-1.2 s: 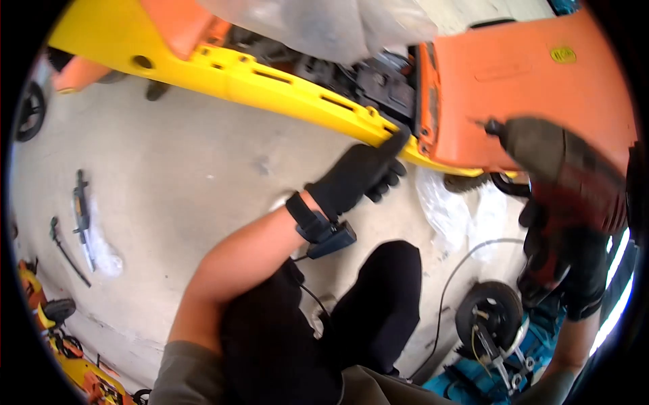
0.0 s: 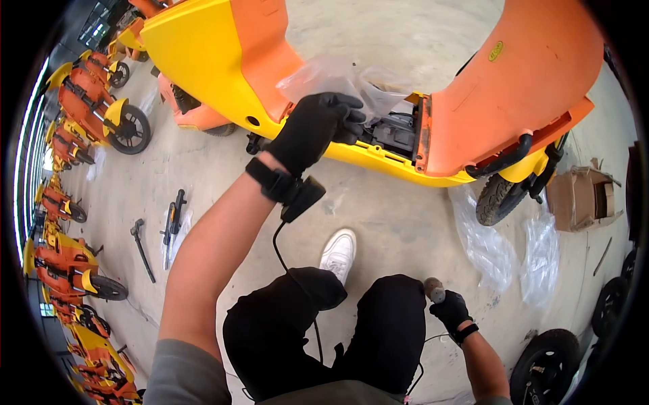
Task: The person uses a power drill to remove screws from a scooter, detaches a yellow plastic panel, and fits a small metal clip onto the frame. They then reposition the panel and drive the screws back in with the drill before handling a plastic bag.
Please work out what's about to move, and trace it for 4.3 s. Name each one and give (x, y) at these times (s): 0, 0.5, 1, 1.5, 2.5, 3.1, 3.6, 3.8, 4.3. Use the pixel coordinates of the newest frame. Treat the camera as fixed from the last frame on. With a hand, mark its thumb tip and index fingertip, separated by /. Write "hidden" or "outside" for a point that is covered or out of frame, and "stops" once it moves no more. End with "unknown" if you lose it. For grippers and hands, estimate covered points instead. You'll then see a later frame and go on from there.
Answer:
clear plastic bag: (345, 85) (362, 103) (363, 97) (342, 92) (338, 90) (340, 91) (338, 93) (356, 93) (349, 96)
left hand: (345, 102)/(360, 105) (362, 31)/(390, 60) (380, 54)/(386, 55) (344, 31)/(341, 49) (305, 43)/(302, 47) (326, 53)/(309, 69) (324, 62)/(317, 76) (374, 58)/(347, 78) (348, 70)/(338, 70)

